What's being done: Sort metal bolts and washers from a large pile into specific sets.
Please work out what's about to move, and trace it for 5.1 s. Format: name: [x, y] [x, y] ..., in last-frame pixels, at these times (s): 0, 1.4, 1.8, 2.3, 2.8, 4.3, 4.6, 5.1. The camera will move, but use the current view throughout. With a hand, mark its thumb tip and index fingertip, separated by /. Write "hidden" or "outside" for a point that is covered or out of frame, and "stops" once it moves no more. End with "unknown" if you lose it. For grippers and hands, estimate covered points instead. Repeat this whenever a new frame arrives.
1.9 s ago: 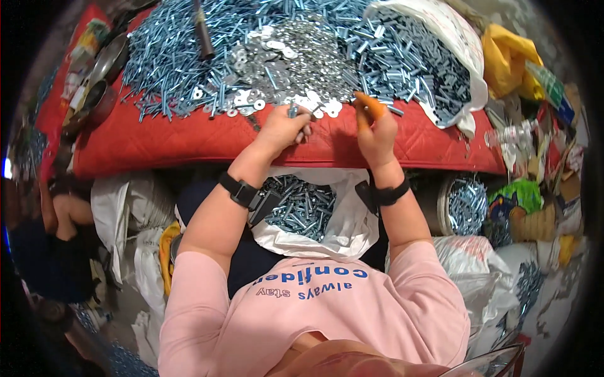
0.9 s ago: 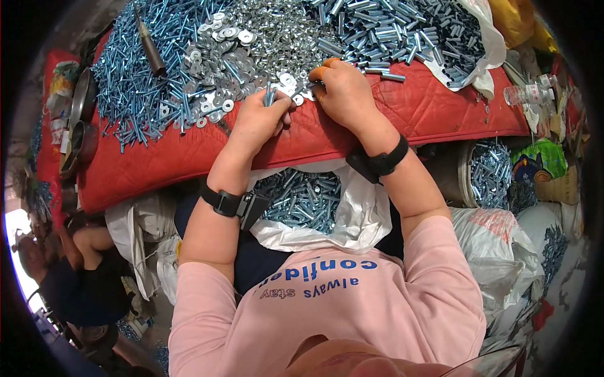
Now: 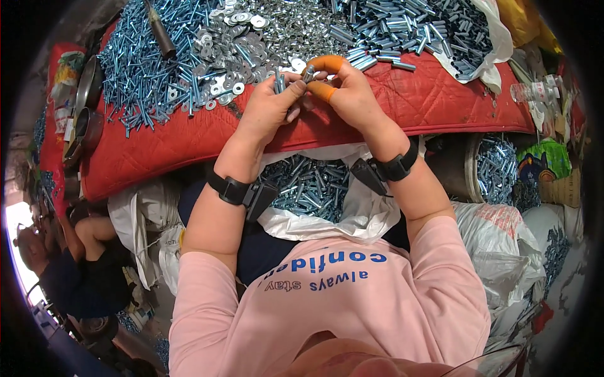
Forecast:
bunch of blue metal bolts: [279, 84] [280, 84] [283, 84] [282, 84] [280, 85] [285, 93] [293, 91] [286, 84]
blue metal sleeve: [307, 77] [309, 85] [313, 86] [311, 91] [311, 90] [315, 105] hidden hidden
left hand: [304, 81]/[309, 86] [303, 90]/[307, 100] [303, 91]/[307, 100] unknown
right hand: [312, 83]/[312, 69] [336, 76]/[332, 64] [333, 73]/[332, 69] [329, 82]/[322, 77] [327, 79]/[319, 72] [327, 85]/[327, 83] [323, 75]/[325, 64] [315, 82]/[314, 74]

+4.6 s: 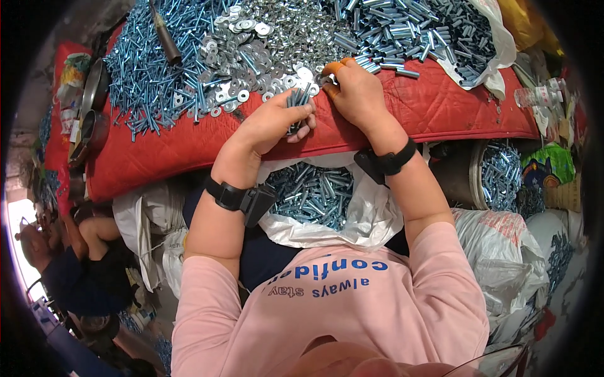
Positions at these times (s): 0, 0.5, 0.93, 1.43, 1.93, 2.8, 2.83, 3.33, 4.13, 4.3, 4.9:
bunch of blue metal bolts: [297, 99] [290, 92] [290, 91] [287, 83] [288, 85] [288, 88] [289, 88] [294, 92] [300, 88] [307, 86] [294, 94]
blue metal sleeve: hidden hidden hidden [347, 53] [319, 88] [312, 86] [312, 86] [318, 95] [325, 91] [334, 91] [318, 99]
left hand: [311, 107]/[315, 112] [312, 96]/[311, 100] [306, 88]/[313, 99] [301, 84]/[305, 90] [307, 86]/[308, 92] [304, 90]/[303, 98] [304, 91]/[304, 99] [308, 99]/[310, 107] [311, 97]/[313, 102] [319, 98]/[319, 105] [311, 100]/[309, 108]
right hand: [327, 83]/[329, 72] [318, 90]/[318, 82] [318, 88]/[316, 76] [347, 55]/[346, 45] [336, 82]/[325, 78] [326, 77]/[321, 69] [324, 79]/[317, 70] [329, 86]/[325, 81] [343, 69]/[340, 75] [354, 75]/[351, 72] [336, 87]/[337, 80]

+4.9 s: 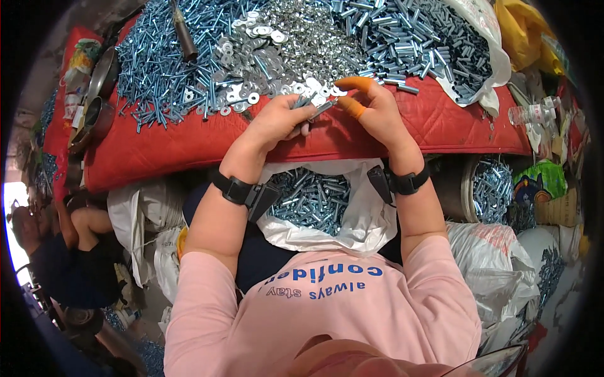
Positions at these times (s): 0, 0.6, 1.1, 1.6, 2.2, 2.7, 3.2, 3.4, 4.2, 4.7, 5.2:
blue metal sleeve: [322, 108] [328, 124] hidden hidden hidden hidden hidden hidden hidden hidden hidden
blue metal sleeve: hidden hidden hidden [350, 68] [334, 93] [317, 93] [325, 102] [324, 102] stops
left hand: [315, 108]/[312, 116] [316, 116]/[317, 122] [320, 103]/[327, 109] [312, 92]/[319, 98] [312, 94]/[310, 99] [312, 97]/[312, 103] [316, 105]/[317, 113] stops
right hand: [339, 97]/[340, 91] [336, 101]/[336, 99] [330, 89]/[329, 80] [352, 69]/[351, 59] [345, 92]/[341, 86] [334, 92]/[340, 82] [338, 97]/[334, 87] [338, 100]/[334, 90] [341, 100]/[341, 88] [344, 97]/[344, 92] [339, 101]/[339, 94]

